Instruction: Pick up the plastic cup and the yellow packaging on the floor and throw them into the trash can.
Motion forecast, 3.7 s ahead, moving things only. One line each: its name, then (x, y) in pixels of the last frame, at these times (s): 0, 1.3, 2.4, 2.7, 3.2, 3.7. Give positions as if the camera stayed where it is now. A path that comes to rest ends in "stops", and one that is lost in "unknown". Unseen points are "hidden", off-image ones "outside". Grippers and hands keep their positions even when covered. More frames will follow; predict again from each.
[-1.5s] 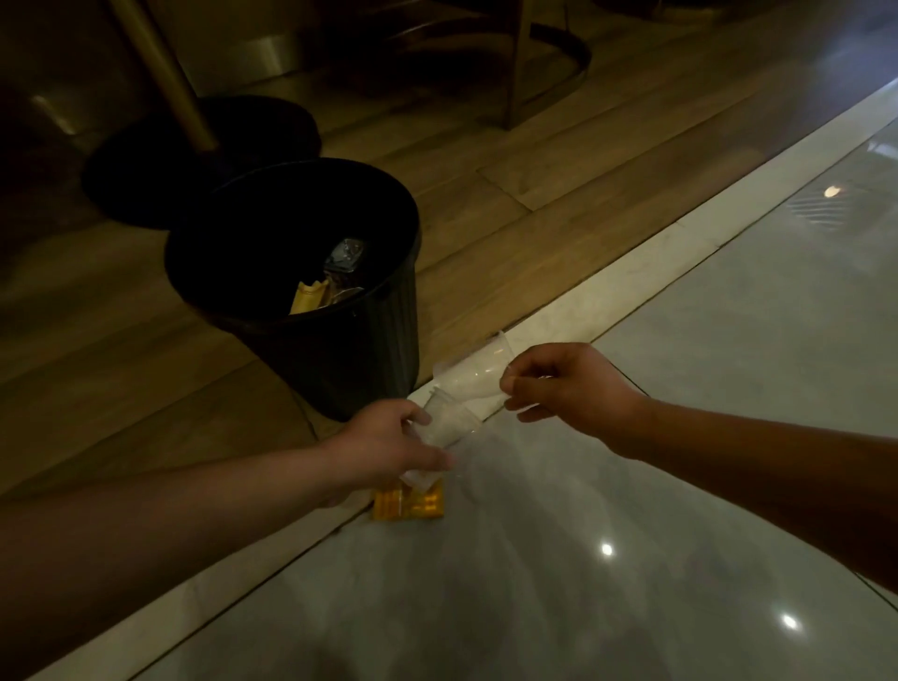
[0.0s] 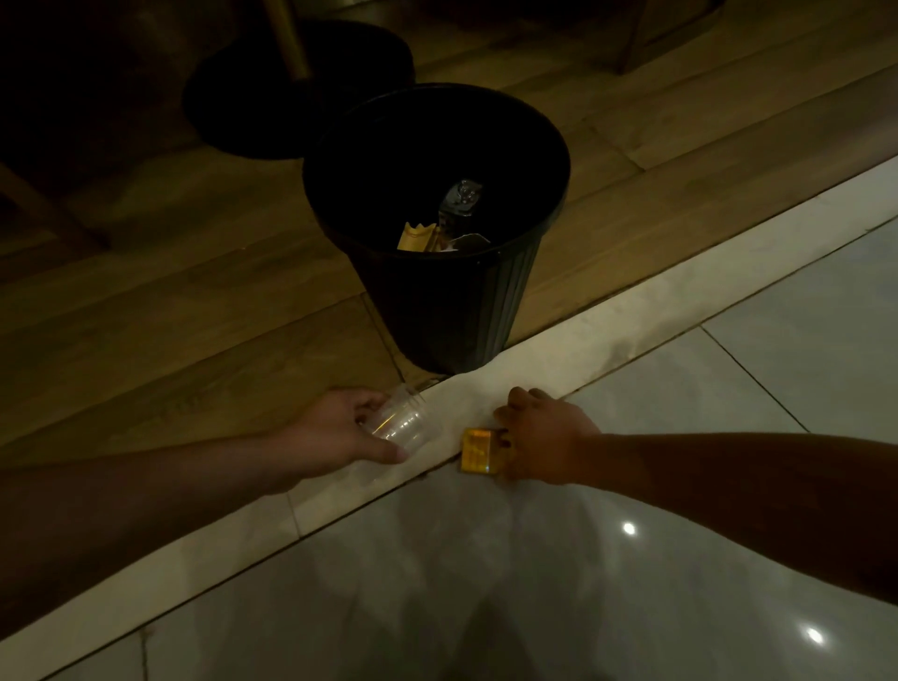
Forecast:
clear plastic cup: (397, 420) hidden hidden hidden outside outside
yellow packaging: (484, 451) hidden hidden hidden outside outside

